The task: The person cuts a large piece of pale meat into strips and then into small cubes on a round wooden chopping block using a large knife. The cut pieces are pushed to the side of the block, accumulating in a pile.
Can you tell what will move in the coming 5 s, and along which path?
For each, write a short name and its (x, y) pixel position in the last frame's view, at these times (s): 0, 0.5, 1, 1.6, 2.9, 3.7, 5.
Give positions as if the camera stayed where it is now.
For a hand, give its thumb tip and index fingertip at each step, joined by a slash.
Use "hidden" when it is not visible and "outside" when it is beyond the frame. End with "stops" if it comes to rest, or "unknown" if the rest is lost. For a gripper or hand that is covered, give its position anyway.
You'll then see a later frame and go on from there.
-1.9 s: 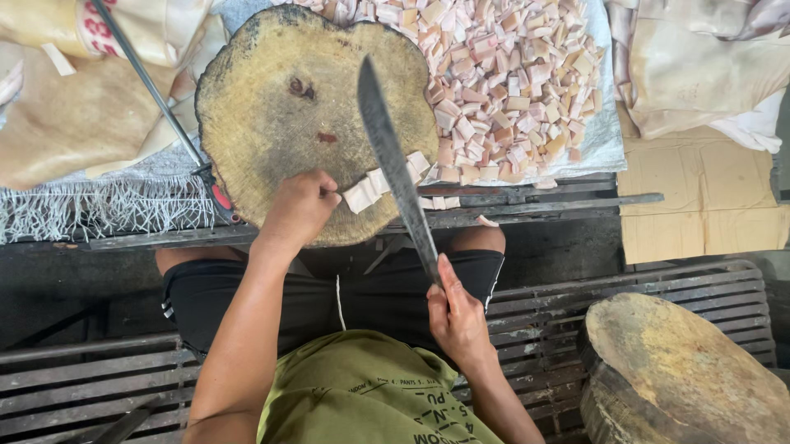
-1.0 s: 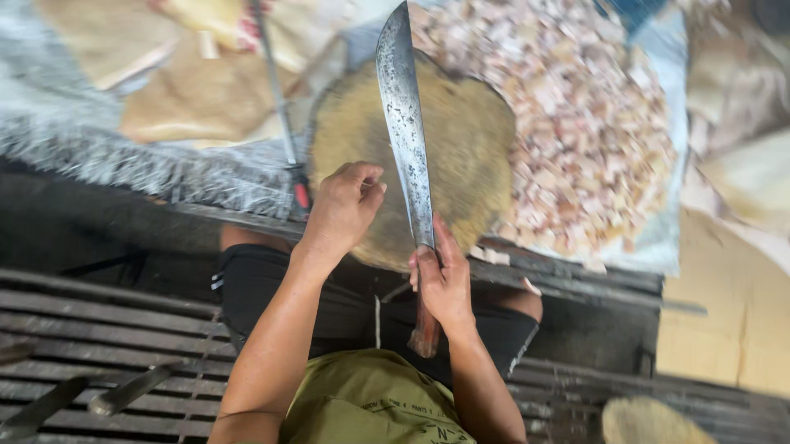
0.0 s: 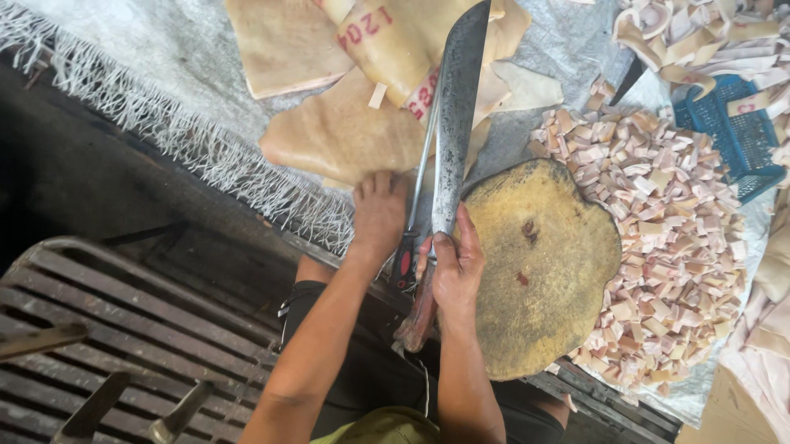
large machete knife: (449, 173) (470, 173) (477, 181) (505, 195) (488, 181) (488, 176) (597, 216)
honing steel with red and black handle: (418, 179) (418, 179) (418, 179) (418, 179) (353, 167) (208, 200) (208, 200)
large slab of pale pork skin: (343, 133) (343, 133) (343, 133) (343, 133) (345, 130) (336, 131) (534, 210)
left hand: (399, 201)/(404, 175) (428, 152)/(438, 124) (441, 149)/(444, 128) (446, 150)/(449, 139) (419, 111)/(403, 77) (382, 119)/(379, 100) (474, 202)/(468, 168)
right hand: (438, 238)/(458, 202) (454, 236)/(476, 203) (456, 236)/(475, 205) (484, 245)/(505, 215) (469, 238)/(490, 205) (470, 234)/(489, 199) (553, 273)/(593, 244)

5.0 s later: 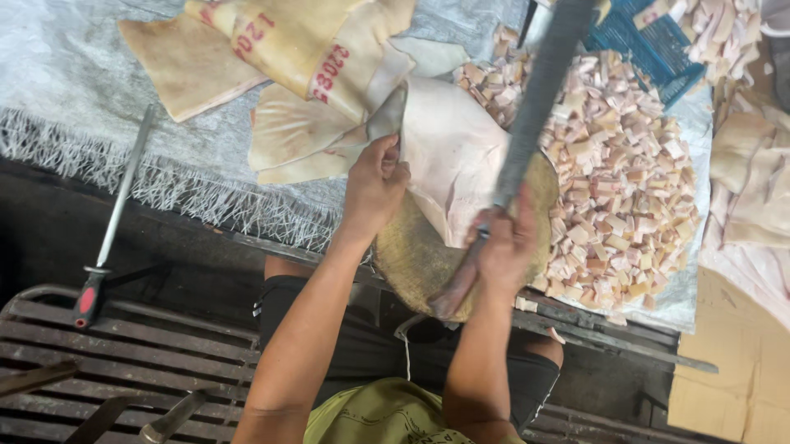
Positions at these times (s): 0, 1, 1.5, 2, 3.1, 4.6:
large machete knife: (518, 148) (218, 157) (393, 143) (550, 188) (616, 283) (576, 259)
honing steel with red and black handle: (118, 212) (143, 220) (257, 110) (268, 136) stops
large slab of pale pork skin: (447, 154) (450, 158) (450, 158) (449, 150) (542, 240) (464, 235)
left hand: (404, 166)/(393, 137) (165, 234)/(159, 246) (298, 166)/(277, 140) (427, 202)/(435, 194) (497, 206)/(510, 202) (462, 195)/(430, 167)
right hand: (494, 212)/(525, 176) (243, 206)/(246, 166) (390, 206)/(412, 163) (518, 251)/(553, 220) (586, 308)/(617, 291) (549, 302)/(571, 277)

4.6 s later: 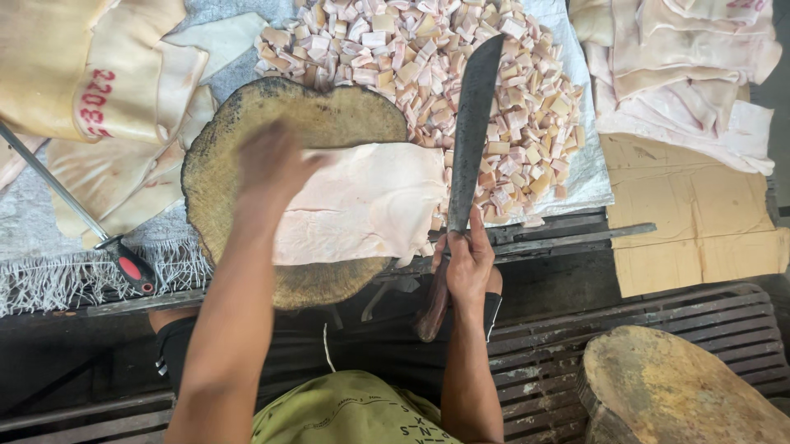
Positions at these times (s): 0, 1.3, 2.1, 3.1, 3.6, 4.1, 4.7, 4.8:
large machete knife: (464, 183) (414, 207) (627, 263) (388, 249) (409, 264) (408, 212) (418, 215) (497, 189)
large slab of pale pork skin: (358, 203) (337, 194) (355, 190) (348, 202) (346, 201) (346, 206) stops
left hand: (334, 165)/(293, 151) (287, 196)/(278, 193) (312, 250)/(293, 229) (365, 277)/(354, 241) (342, 257)/(336, 241) (348, 262)/(337, 255) (328, 254)/(320, 246) (330, 256)/(321, 247)
right hand: (455, 235)/(469, 201) (432, 280)/(441, 244) (520, 316)/(563, 314) (428, 323)/(425, 287) (446, 352)/(448, 317) (436, 319)/(451, 286) (445, 315)/(457, 281) (476, 318)/(500, 293)

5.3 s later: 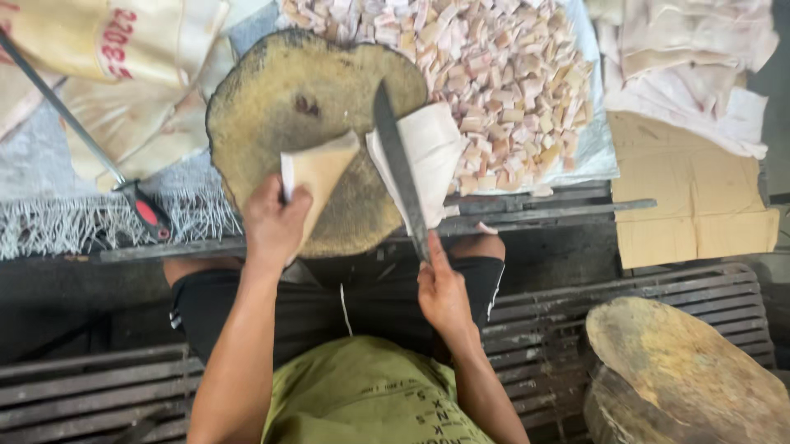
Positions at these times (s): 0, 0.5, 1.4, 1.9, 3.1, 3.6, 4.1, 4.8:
large machete knife: (405, 185) (490, 202) (446, 207) (452, 209) (476, 142) (411, 194) (399, 184) (379, 156)
large slab of pale pork skin: (315, 179) (334, 204) (334, 204) (337, 209) (359, 185) (351, 191) (345, 200) (352, 205)
half slab of pale pork skin: (422, 160) (424, 169) (267, 72) stops
left hand: (315, 183)/(308, 176) (413, 154)/(390, 110) (291, 133)/(226, 104) (346, 182)/(344, 162) (333, 191)/(284, 152) (329, 191)/(311, 156) (321, 204)/(311, 179) (335, 200)/(323, 187)
right hand: (426, 268)/(437, 229) (475, 258)/(499, 227) (445, 262)/(460, 228) (449, 263)/(465, 230) (477, 263)/(500, 230) (441, 270)/(446, 232) (428, 264)/(432, 226) (410, 230)/(412, 192)

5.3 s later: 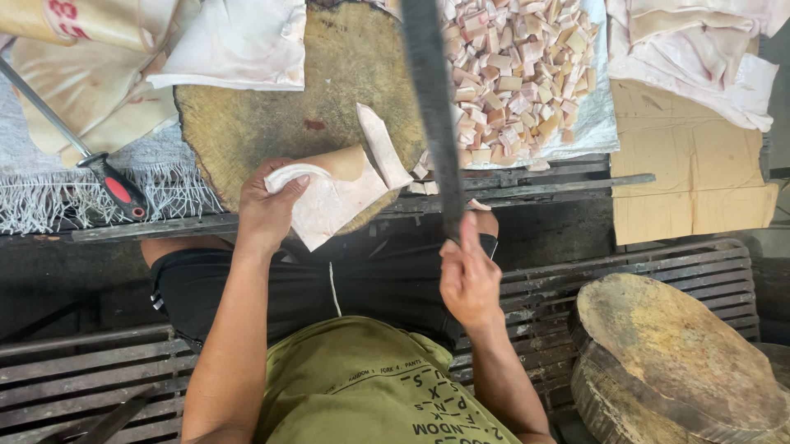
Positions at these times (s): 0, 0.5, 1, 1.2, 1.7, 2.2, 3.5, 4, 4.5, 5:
large machete knife: (438, 130) (397, 181) (407, 157) (373, 177) (394, 197) (373, 185) (350, 160) (358, 181) (368, 158) (462, 164)
large slab of pale pork skin: (331, 194) (308, 161) (340, 174) (335, 174) (341, 174) (316, 182) (302, 197) (304, 191) (299, 198) (318, 197)
narrow pork skin strip: (383, 146) (383, 146) (383, 146) (383, 146) (383, 146) (383, 146) (383, 146) (383, 146) (383, 146) (399, 158)
long pork skin strip: hidden hidden hidden hidden hidden hidden (330, 168) (330, 168) (330, 168) (378, 172)
left hand: (306, 178)/(301, 169) (287, 148)/(288, 129) (319, 167)/(302, 152) (316, 164)/(300, 148) (318, 165)/(302, 148) (299, 174)/(283, 148) (284, 181)/(271, 166) (286, 184)/(274, 158) (286, 188)/(274, 158) (363, 176)/(408, 147)
right hand: (449, 250)/(465, 216) (428, 256)/(431, 216) (427, 260)/(439, 224) (406, 258)/(408, 218) (432, 259)/(443, 228) (417, 261)/(414, 223) (407, 241)/(406, 206) (404, 257)/(401, 217) (409, 255)/(419, 216) (454, 246)/(476, 211)

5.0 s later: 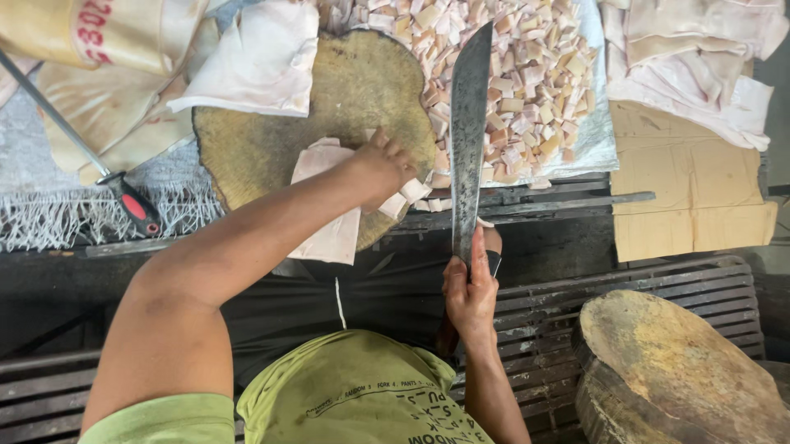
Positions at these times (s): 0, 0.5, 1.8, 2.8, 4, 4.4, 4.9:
large machete knife: (465, 183) (456, 185) (410, 189) (415, 179) (445, 146) (381, 201) (599, 155)
large slab of pale pork skin: (325, 210) (325, 210) (359, 198) (352, 192) stops
narrow pork skin strip: (405, 176) (399, 150) (259, 60) stops
long pork skin strip: (385, 191) (392, 159) (271, 113) stops
left hand: (369, 193)/(412, 165) (378, 161)/(390, 138) (342, 227)/(337, 167) (299, 231)/(322, 201) (313, 223)/(329, 196) (313, 225)/(332, 197) (320, 216)/(327, 200)
right hand: (458, 263)/(480, 229) (451, 258)/(469, 221) (433, 267)/(443, 231) (438, 259)/(447, 222) (463, 260)/(482, 224) (413, 278)/(416, 236) (491, 286)/(534, 267)

